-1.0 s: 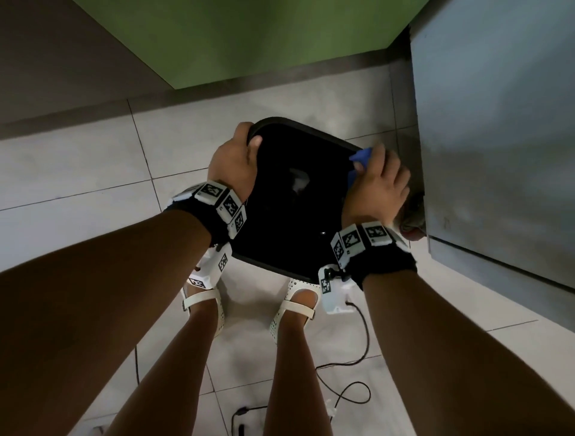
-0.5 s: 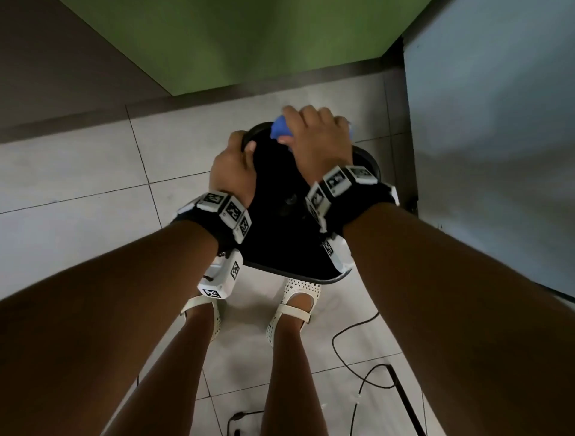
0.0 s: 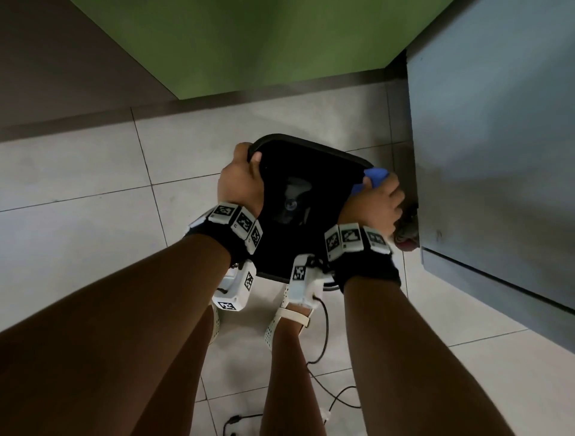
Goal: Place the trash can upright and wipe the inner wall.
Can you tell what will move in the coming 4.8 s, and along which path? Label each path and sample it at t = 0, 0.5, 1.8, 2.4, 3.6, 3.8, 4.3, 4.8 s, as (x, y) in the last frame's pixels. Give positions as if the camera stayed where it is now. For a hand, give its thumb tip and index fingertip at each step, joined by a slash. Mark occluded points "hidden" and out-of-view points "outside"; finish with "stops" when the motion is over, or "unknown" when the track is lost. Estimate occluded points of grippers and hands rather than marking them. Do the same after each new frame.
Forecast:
black plastic trash can: (303, 209) (277, 200) (291, 198) (289, 196) (281, 209) (285, 206) (285, 204) (274, 188)
blue cleaning cloth: (373, 178) (282, 118) (340, 152) (358, 170) (306, 130) (310, 129) (357, 189) (337, 184)
left hand: (255, 151)/(251, 148) (267, 123)/(263, 122) (265, 121)/(258, 124) (250, 130)/(245, 112) (275, 143)/(281, 138) (271, 138)/(275, 132) (244, 143)/(243, 142) (202, 151)/(205, 153)
right hand: (370, 177)/(392, 174) (286, 122)/(282, 96) (336, 157)/(355, 142) (354, 177)/(365, 164) (305, 135)/(319, 110) (309, 136)/(325, 112) (353, 190)/(380, 183) (331, 184)/(359, 176)

